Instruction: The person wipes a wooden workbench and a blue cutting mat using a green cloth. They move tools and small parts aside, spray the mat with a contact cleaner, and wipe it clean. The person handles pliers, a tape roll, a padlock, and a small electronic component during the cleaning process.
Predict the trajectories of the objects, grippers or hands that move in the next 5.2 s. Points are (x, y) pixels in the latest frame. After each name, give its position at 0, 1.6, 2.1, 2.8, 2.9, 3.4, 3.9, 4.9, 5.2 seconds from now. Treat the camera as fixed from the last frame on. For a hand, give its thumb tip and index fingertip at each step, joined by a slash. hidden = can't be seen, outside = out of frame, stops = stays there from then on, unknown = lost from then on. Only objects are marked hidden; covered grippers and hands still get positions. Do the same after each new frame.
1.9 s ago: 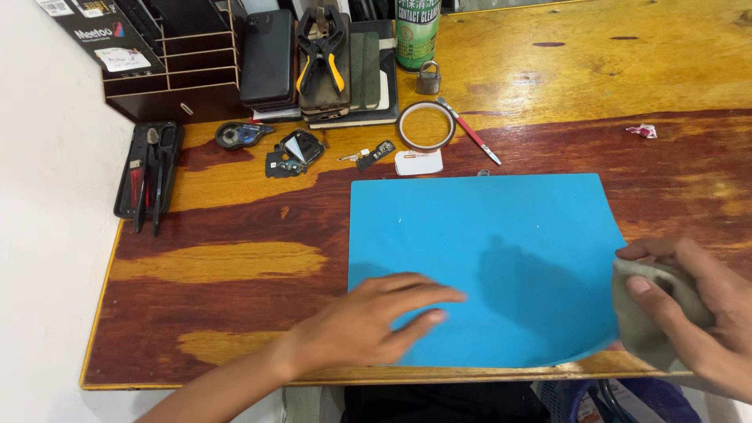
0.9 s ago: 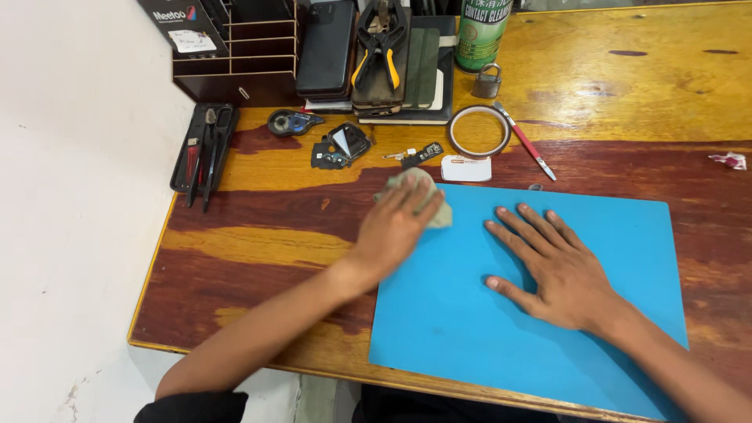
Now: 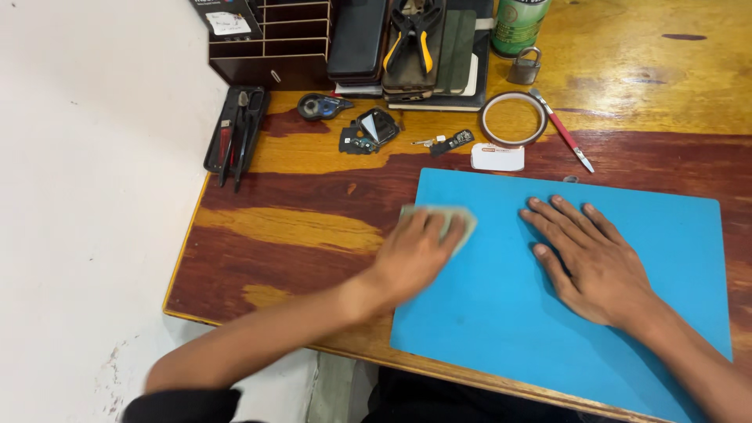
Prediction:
green cloth: (444, 226) (436, 231) (449, 224) (486, 220) (499, 215) (589, 198) (590, 182) (622, 377) (601, 240)
green contact cleaner spray can: (519, 25) outside (742, 394) outside outside outside outside stops
left hand: (439, 247)/(460, 219) (438, 234)/(455, 208) (452, 227)/(465, 207) (488, 223)/(499, 207) (502, 220)/(515, 203) (575, 208)/(605, 170) (569, 198)/(586, 170) (565, 356)/(622, 354) (581, 256)/(611, 241)
right hand: (537, 251)/(526, 212) (703, 155)/outside (655, 360)/(638, 267) outside outside outside outside (639, 243)/(667, 229) (631, 238)/(665, 223)

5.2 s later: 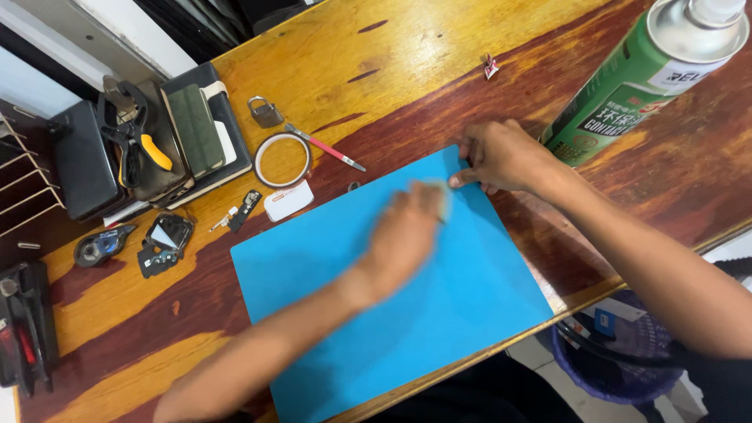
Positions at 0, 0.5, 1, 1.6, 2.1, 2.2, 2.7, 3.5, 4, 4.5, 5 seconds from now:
green cloth: (436, 201) (448, 232) (528, 253) (409, 183) (482, 367) (473, 394) (356, 261) (321, 333) (524, 277) (371, 379) (489, 359)
left hand: (431, 222)/(443, 197) (416, 253)/(438, 224) (505, 272)/(515, 253) (397, 219)/(423, 184) (451, 372)/(489, 347) (430, 396)/(474, 369) (358, 281)/(353, 249) (302, 362)/(340, 318) (506, 291)/(529, 280) (352, 415)/(392, 380) (476, 352)/(503, 353)
right hand: (455, 185)/(470, 159) (460, 175)/(469, 158) (467, 160)/(466, 156) (455, 200)/(477, 158) (451, 202)/(480, 155) (452, 202)/(481, 156) (465, 196)/(483, 158) (479, 186)/(489, 158) (475, 188)/(479, 162) (480, 190)/(486, 164) (468, 193)/(476, 164)

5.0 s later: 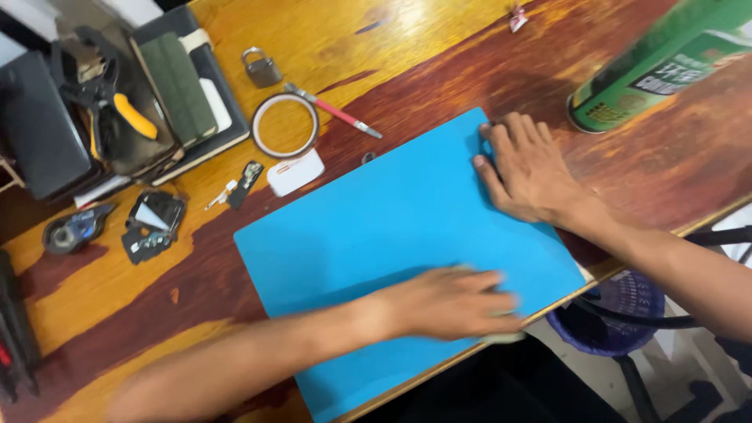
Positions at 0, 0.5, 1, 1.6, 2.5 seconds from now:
green cloth: (503, 329) (476, 353) (311, 412) (447, 287) (528, 306)
left hand: (489, 323)/(517, 323) (459, 367)/(490, 366) outside/(322, 382) (439, 316)/(438, 273) (514, 318)/(510, 301)
right hand: (480, 162)/(487, 131) (480, 165)/(486, 132) (493, 161)/(498, 125) (496, 168)/(505, 115) (492, 168)/(497, 113)

